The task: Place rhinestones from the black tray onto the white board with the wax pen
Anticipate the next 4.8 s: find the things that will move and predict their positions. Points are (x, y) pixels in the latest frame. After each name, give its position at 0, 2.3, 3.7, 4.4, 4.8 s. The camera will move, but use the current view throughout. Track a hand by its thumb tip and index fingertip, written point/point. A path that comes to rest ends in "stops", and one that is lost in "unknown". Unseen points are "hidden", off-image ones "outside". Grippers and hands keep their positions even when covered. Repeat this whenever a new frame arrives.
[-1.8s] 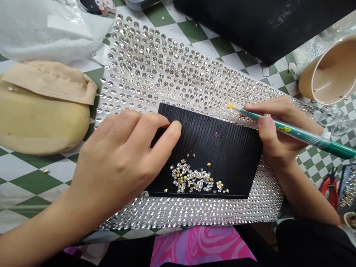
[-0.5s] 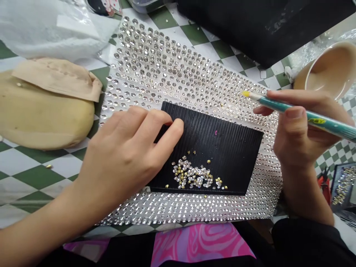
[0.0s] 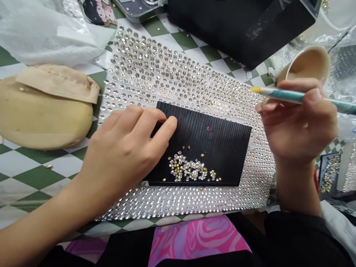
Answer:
green wax pen with yellow tip: (309, 99) (264, 158) (277, 142) (263, 147) (289, 152)
left hand: (161, 131)/(173, 123) (154, 132)/(166, 116) (163, 130)/(167, 114) (164, 125)/(167, 116) (162, 118)/(165, 110)
right hand: (297, 97)/(279, 86) (255, 140)/(250, 142) (258, 135)/(256, 138) (252, 139)/(250, 146) (274, 140)/(265, 137)

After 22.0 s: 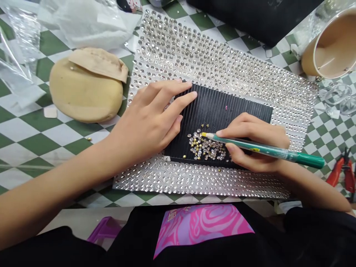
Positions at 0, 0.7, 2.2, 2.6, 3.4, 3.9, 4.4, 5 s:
green wax pen with yellow tip: (263, 149) (307, 97) (267, 146) (309, 90) (311, 88) (266, 139) (288, 140) (287, 130)
right hand: (222, 147)/(211, 149) (265, 94)/(260, 90) (227, 145)/(215, 147) (268, 86)/(264, 82) (271, 85)/(267, 80) (221, 136)/(213, 137) (237, 130)/(231, 127) (239, 125)/(230, 112)

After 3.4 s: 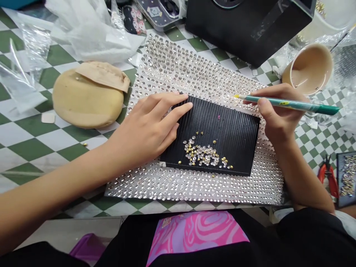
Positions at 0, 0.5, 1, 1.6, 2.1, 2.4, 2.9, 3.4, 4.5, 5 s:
green wax pen with yellow tip: (287, 104) (253, 146) (269, 147) (268, 138) (245, 147) (249, 145) (293, 98) (284, 102) (284, 102) (288, 104)
right hand: (256, 99)/(252, 95) (214, 143)/(206, 144) (228, 138)/(222, 135) (230, 133)/(221, 122) (216, 141)/(202, 144) (218, 142)/(202, 143) (259, 92)/(252, 91) (252, 97)/(245, 97) (252, 98)/(244, 98) (256, 98)/(249, 97)

